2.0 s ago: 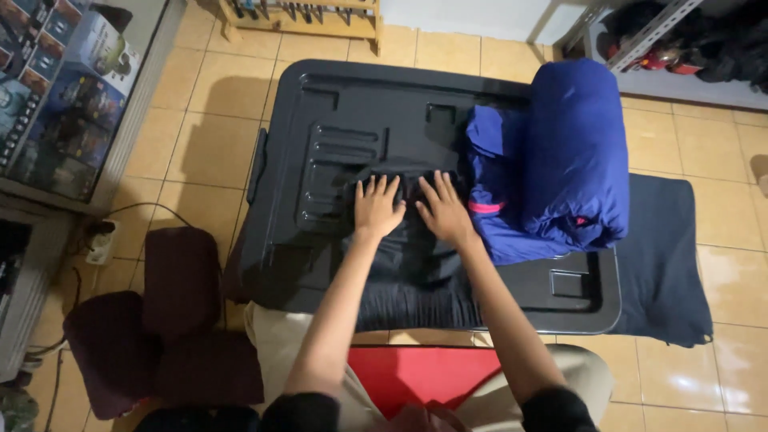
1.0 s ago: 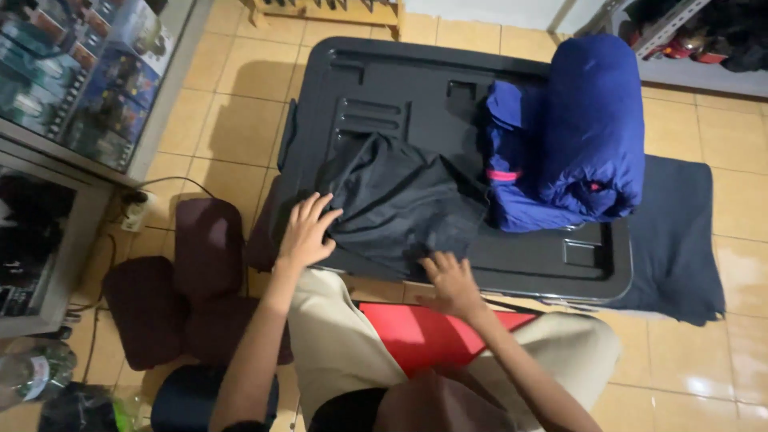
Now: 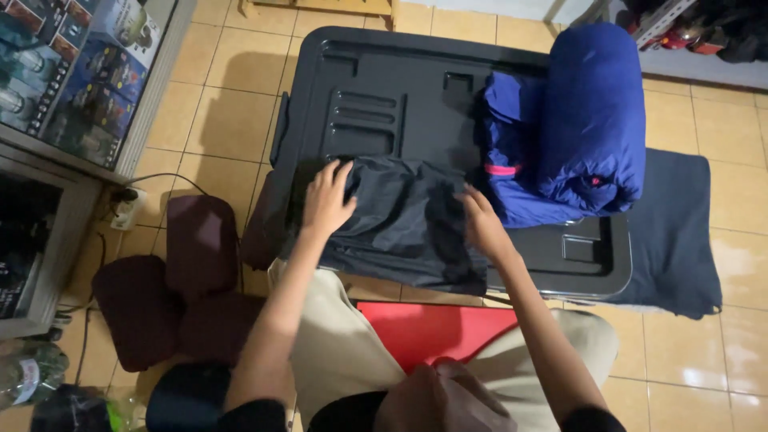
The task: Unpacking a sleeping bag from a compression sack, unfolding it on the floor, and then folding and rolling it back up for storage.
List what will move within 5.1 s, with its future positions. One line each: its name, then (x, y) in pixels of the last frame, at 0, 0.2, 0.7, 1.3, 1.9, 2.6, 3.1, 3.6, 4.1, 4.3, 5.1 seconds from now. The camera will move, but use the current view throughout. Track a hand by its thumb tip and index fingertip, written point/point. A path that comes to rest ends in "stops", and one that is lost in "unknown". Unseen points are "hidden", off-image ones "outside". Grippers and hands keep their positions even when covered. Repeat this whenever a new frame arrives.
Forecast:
black drawstring stuff sack: (402, 223) (402, 224) (387, 218) (395, 225) (391, 223) (395, 192) (411, 184) (427, 198) (419, 204) (418, 203) (418, 215)
left hand: (353, 200)/(351, 164) (339, 173)/(344, 161) (301, 222)/(311, 218) (383, 229)/(392, 205) (339, 211)/(335, 185) (327, 226)/(313, 204) (370, 253)/(384, 242) (412, 265)/(408, 263) (405, 249)/(405, 234) (408, 270)/(403, 256) (401, 281)/(404, 276)
right hand: (468, 214)/(456, 195) (469, 194)/(464, 163) (483, 256)/(478, 241) (438, 235)/(435, 211) (450, 222)/(466, 200) (478, 158)/(484, 129) (425, 263)/(406, 246) (438, 276)/(441, 274) (436, 256)/(438, 247) (435, 260)/(431, 255) (436, 283)/(428, 273)

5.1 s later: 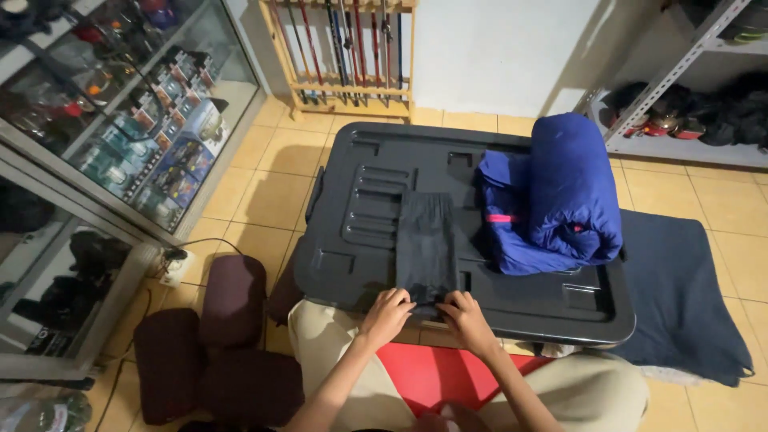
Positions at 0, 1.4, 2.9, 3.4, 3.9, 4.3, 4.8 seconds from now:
black drawstring stuff sack: (426, 252) (419, 264) (423, 271) (424, 271) (428, 280) (429, 276) (431, 284)
left hand: (411, 310)/(414, 305) (420, 331)/(419, 314) (404, 303)/(403, 303) (412, 322)/(414, 309) (408, 312)/(405, 310) stops

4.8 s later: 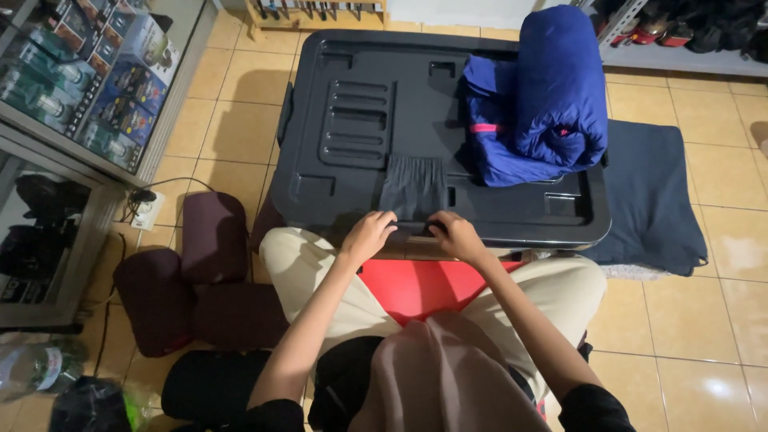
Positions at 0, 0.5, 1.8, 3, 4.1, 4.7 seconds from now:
black drawstring stuff sack: (414, 196) (412, 193) (417, 209) (419, 215) (422, 218) (423, 201)
left hand: (395, 229)/(395, 222) (405, 232)/(407, 221) (403, 226)/(403, 219) (407, 219)/(404, 214) (415, 208)/(410, 206) (419, 207)/(418, 198)
right hand: (430, 228)/(429, 220) (424, 232)/(422, 225) (432, 226)/(434, 221) (429, 236)/(430, 219) (431, 210)/(445, 207) (432, 180)/(435, 177)

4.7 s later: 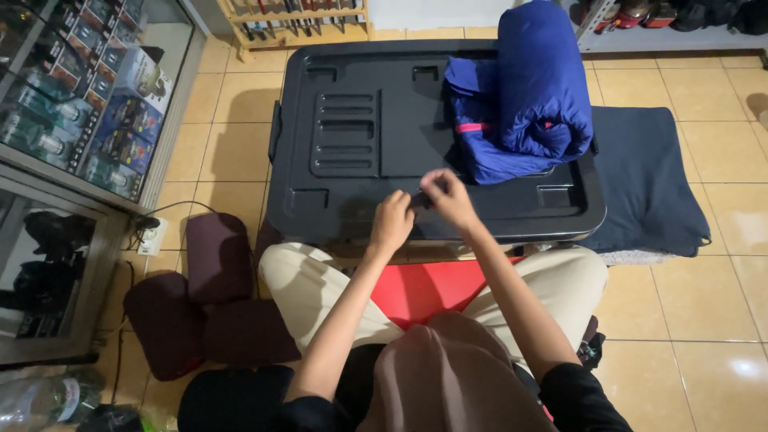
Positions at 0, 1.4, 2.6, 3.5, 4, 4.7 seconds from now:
black drawstring stuff sack: (415, 204) (393, 179) (393, 212) (381, 181) (379, 192) (417, 201)
left hand: (412, 210)/(410, 201) (396, 185)/(400, 179) (393, 208)/(388, 202) (382, 174)/(385, 185) (376, 184)/(395, 178) (424, 184)/(424, 169)
right hand: (421, 182)/(424, 180) (462, 182)/(474, 172) (473, 225)/(459, 194) (445, 212)/(430, 205) (476, 196)/(470, 204) (430, 209)/(431, 205)

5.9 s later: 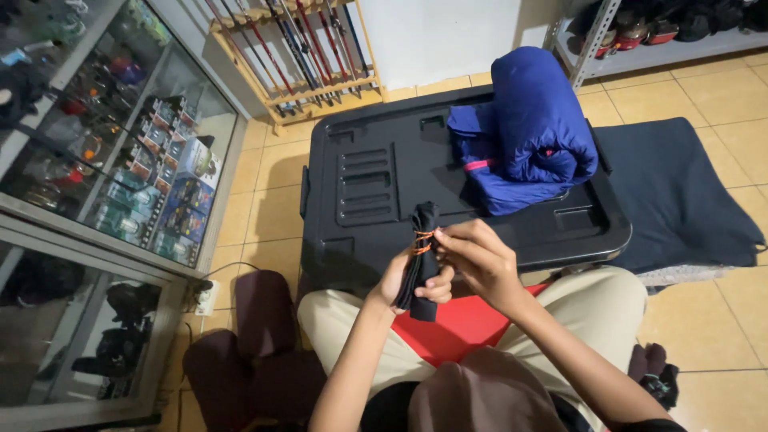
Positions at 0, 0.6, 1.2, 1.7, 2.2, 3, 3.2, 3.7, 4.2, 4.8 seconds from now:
black drawstring stuff sack: (420, 262) (423, 267) (427, 265) (430, 264) (434, 266) (423, 254) (422, 253) (418, 250) (433, 230) (427, 244)
left hand: (421, 235)/(443, 257) (421, 243)/(448, 262) (421, 240)/(451, 263) (421, 236)/(453, 257) (428, 244)/(448, 256) (414, 237)/(422, 246) (415, 236)/(422, 238) (414, 235)/(419, 233) (437, 229)/(430, 215) (395, 210)/(418, 211)
right hand: (441, 248)/(435, 237) (441, 253)/(443, 237) (444, 250)/(442, 239) (454, 244)/(455, 235) (459, 240)/(460, 226) (455, 244)/(460, 236) (448, 250)/(452, 244) (457, 244)/(455, 242) (431, 251)/(433, 238) (443, 253)/(436, 251)

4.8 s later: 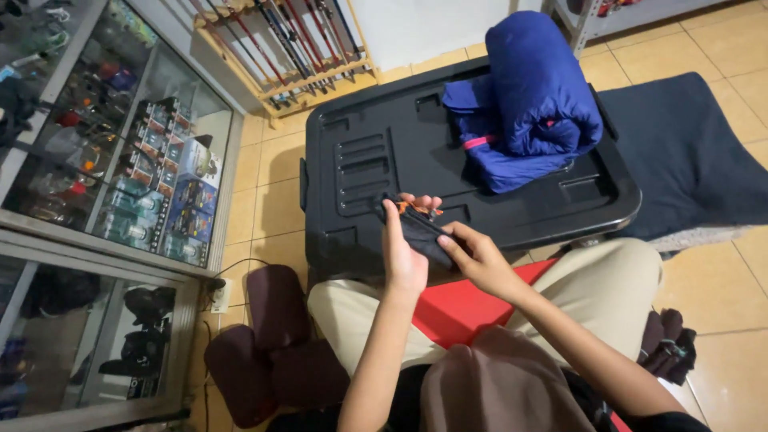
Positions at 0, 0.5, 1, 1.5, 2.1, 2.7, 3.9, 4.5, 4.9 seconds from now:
black drawstring stuff sack: (422, 233) (468, 230) (754, 205) (693, 349) (692, 330) hidden hidden hidden hidden
blue sleeping bag with pink trim: (530, 100) (530, 100) (530, 100) (530, 100) (530, 100) (525, 90) (373, 166) (401, 154) (437, 154)
left hand: (386, 201)/(410, 199) (436, 189)/(469, 188) (623, 212)/(632, 206) (589, 216)/(595, 213) (557, 207)/(559, 200) (508, 160)/(499, 112) (339, 229)/(341, 204) (407, 180)/(402, 153) (457, 182)/(441, 162)
right hand: (440, 239)/(433, 238) (479, 244)/(482, 207) (739, 204)/(752, 213) (679, 356)/(692, 357) (672, 332)/(673, 329) (563, 124)/(558, 65) (386, 217)/(373, 170) (444, 196)/(447, 151) (502, 194)/(493, 145)

